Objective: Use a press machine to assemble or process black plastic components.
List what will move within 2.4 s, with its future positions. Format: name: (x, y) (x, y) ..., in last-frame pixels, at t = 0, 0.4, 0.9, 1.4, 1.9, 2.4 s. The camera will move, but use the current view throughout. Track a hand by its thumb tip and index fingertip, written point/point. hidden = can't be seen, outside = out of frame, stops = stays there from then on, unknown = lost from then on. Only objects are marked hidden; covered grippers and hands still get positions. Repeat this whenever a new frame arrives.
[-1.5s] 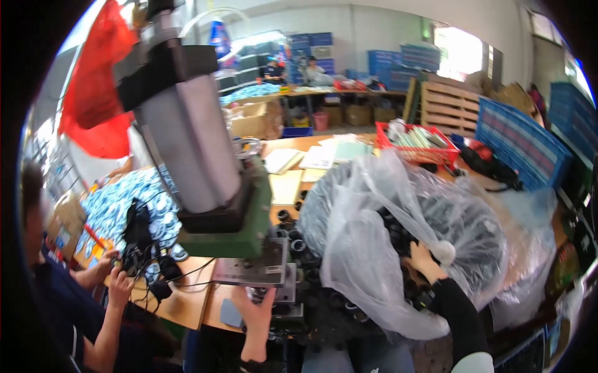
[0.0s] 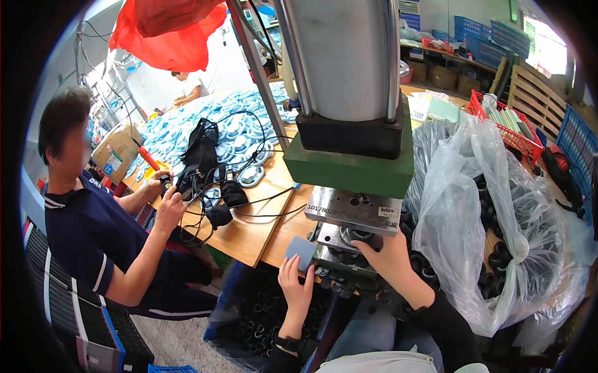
black plastic ring: (363, 239) (354, 238) (337, 253) (326, 232) (307, 268) hidden
black plastic ring: hidden hidden hidden hidden (456, 243) (367, 241)
left hand: (312, 269)/(298, 258) (304, 259)/(303, 246) (301, 254)/(299, 238) (349, 221)/(335, 211) (324, 265)/(298, 252) (300, 283)/(284, 272)
right hand: (357, 246)/(364, 225) (346, 245)/(359, 226) (486, 243)/(488, 236) (463, 263)/(469, 243) (452, 261)/(468, 225) (361, 250)/(365, 224)

